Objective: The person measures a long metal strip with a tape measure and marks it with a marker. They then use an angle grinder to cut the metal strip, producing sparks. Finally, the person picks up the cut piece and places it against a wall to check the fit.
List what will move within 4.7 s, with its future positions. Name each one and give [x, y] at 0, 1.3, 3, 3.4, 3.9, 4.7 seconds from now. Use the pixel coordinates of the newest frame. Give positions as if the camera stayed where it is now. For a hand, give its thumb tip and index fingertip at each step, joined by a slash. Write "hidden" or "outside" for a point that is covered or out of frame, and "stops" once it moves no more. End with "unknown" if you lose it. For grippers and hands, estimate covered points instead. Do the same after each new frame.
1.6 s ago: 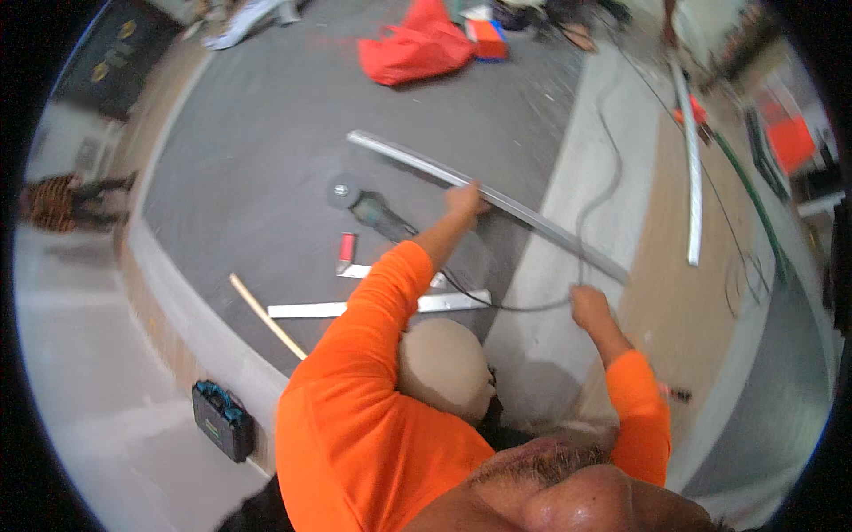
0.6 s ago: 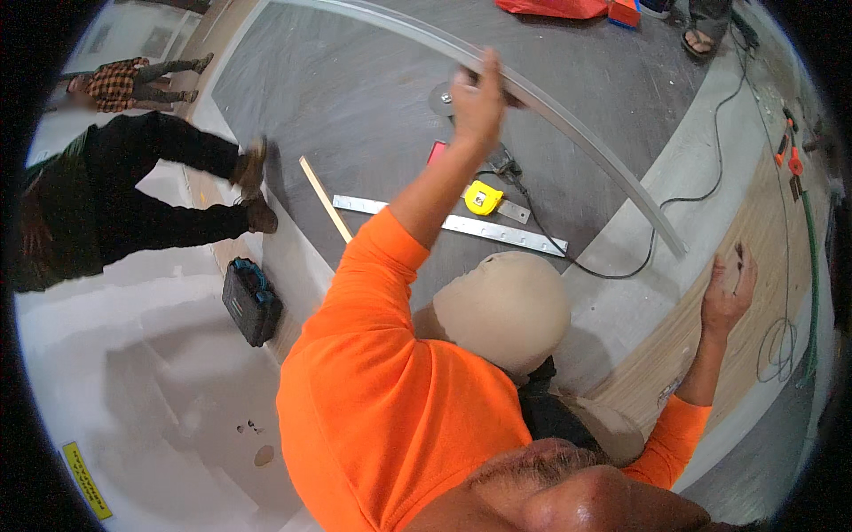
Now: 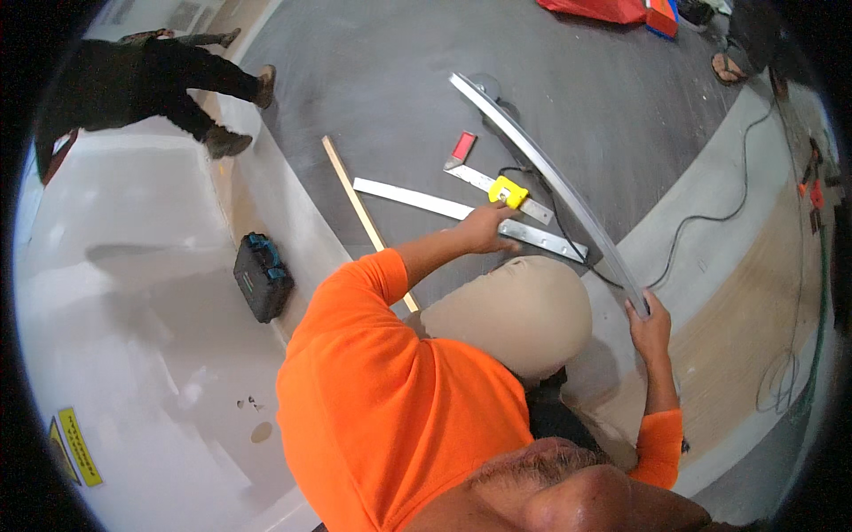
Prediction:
long silver metal strip: [562, 186] [587, 273] [579, 281] [584, 289] [704, 465] [704, 465]
left hand: [512, 247]/[517, 212] [449, 207]/[448, 182] [486, 230]/[495, 211] [486, 232]/[492, 215] [483, 230]/[486, 216] [656, 408]/[643, 379]
right hand: [629, 304]/[644, 291] [618, 321]/[638, 310] [608, 318]/[618, 298] [638, 312]/[649, 295] [789, 377]/[802, 365] [730, 377]/[723, 375]

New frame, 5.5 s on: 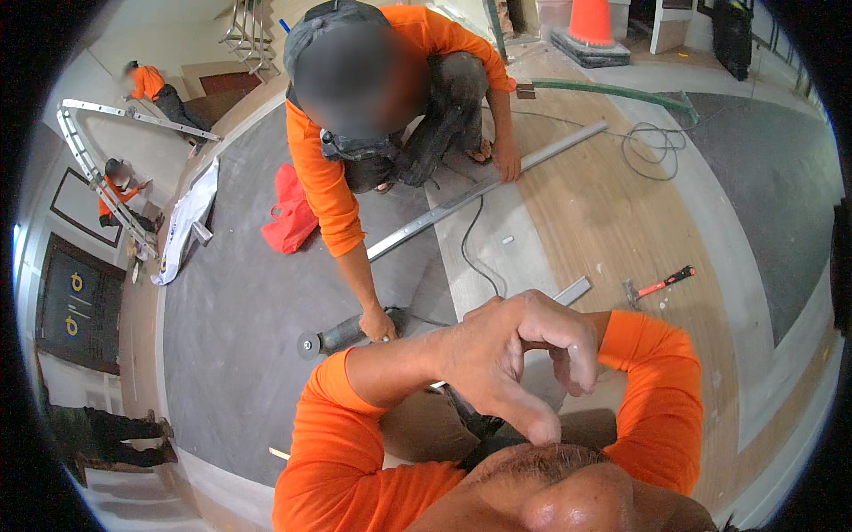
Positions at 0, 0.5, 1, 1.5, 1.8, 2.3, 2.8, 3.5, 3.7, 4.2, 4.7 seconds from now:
left hand: [536, 453]/[579, 386] [556, 380]/[571, 363] [558, 394]/[568, 367] [561, 397]/[574, 371] [564, 391]/[580, 366] [574, 425]/[592, 385] [589, 385]/[603, 355] [644, 372]/[646, 344] [642, 379]/[645, 354] [606, 394]/[616, 369] [585, 377]/[594, 354]
right hand: [471, 347]/[476, 341] [476, 353]/[475, 347] [478, 349]/[470, 343] [468, 317]/[475, 309] [494, 261]/[482, 227] [688, 32]/[645, 33] [809, 139]/[755, 45] [563, 125]/[562, 114] [577, 121]/[571, 108] [681, 88]/[645, 49] [732, 106]/[700, 52]

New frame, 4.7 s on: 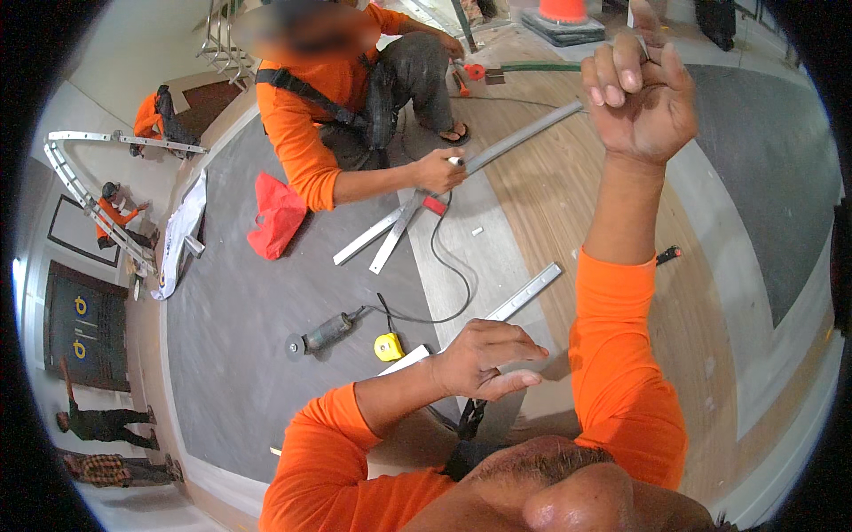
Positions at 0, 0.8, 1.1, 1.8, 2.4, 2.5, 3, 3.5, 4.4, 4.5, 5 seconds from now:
left hand: [533, 379]/[542, 355] [549, 393]/[555, 364] [546, 395]/[549, 368] [547, 391]/[549, 368] [547, 386]/[554, 358] [546, 385]/[553, 358] [545, 375]/[548, 358] [549, 383]/[550, 362] [551, 389]/[554, 364] stops
right hand: [682, 57]/outside [780, 133]/[761, 135] [806, 203]/[780, 184] [802, 239]/[764, 221] [795, 203]/[758, 176] [791, 200]/[751, 176] [784, 175]/[750, 156] [790, 175]/[763, 153] [810, 200]/[786, 178] [811, 204]/[786, 178] [808, 208]/[785, 185]

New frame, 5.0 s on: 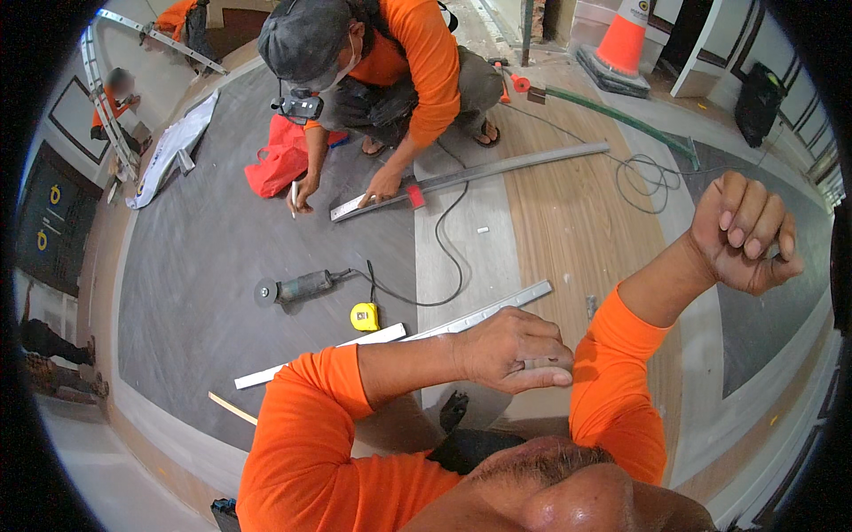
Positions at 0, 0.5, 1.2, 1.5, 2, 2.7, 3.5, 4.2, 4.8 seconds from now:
left hand: [560, 383]/[567, 362] [559, 381]/[564, 361] [560, 383]/[566, 363] [560, 385]/[566, 364] [557, 384]/[565, 364] [558, 382]/[565, 363] [559, 368]/[566, 353] stops
right hand: [794, 275]/[784, 254] [794, 269]/[783, 249] [796, 272]/[785, 253] [800, 281]/[790, 260] [802, 286]/[790, 266] [795, 268]/[781, 249] [792, 258]/[779, 247] stops

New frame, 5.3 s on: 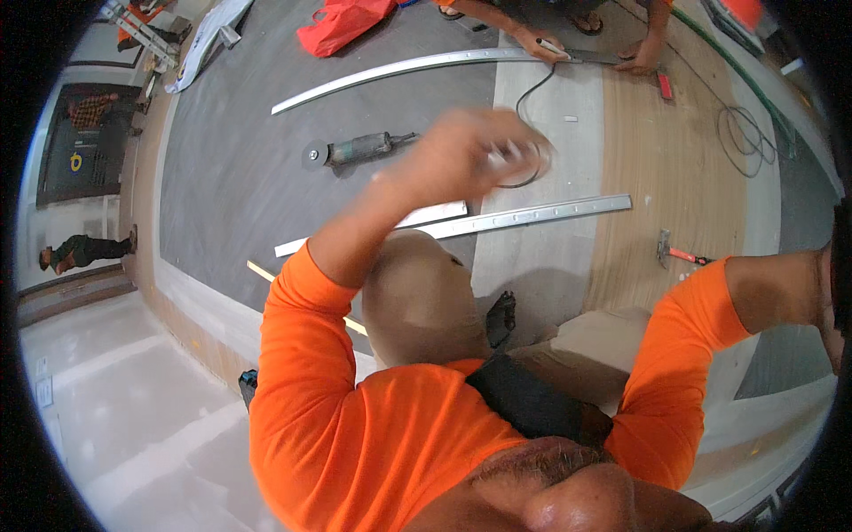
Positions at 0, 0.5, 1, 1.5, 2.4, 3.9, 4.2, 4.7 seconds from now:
yellow tape measure: [430, 191] [432, 189] [417, 187] [463, 177] hidden hidden hidden hidden
left hand: [532, 176]/[537, 158] [421, 195]/[441, 183] [416, 202]/[422, 169] [461, 167]/[487, 176] unknown

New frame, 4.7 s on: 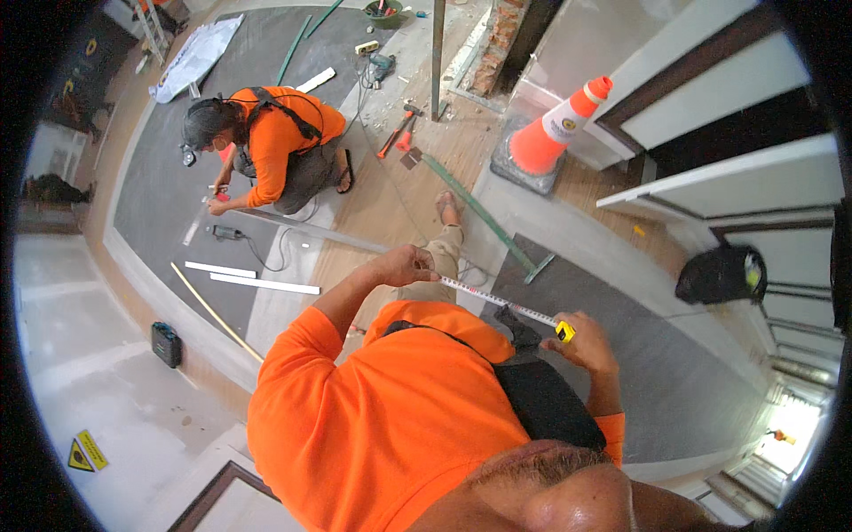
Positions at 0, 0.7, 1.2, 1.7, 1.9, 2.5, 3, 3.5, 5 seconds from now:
yellow tape measure: [564, 331] [678, 42] outside [654, 10] outside outside outside outside hidden
left hand: [435, 278]/[425, 274] [512, 113]/[515, 93] [567, 65]/[572, 50] [601, 38]/[600, 33] [556, 52]/[558, 51] [550, 27]/[551, 24] [549, 31]/[551, 29] [561, 32]/[561, 28] [551, 23]/[550, 25]
right hand: [551, 343]/[559, 318] [679, 55]/[663, 29] outside [664, 11]/outside outside outside outside outside unknown

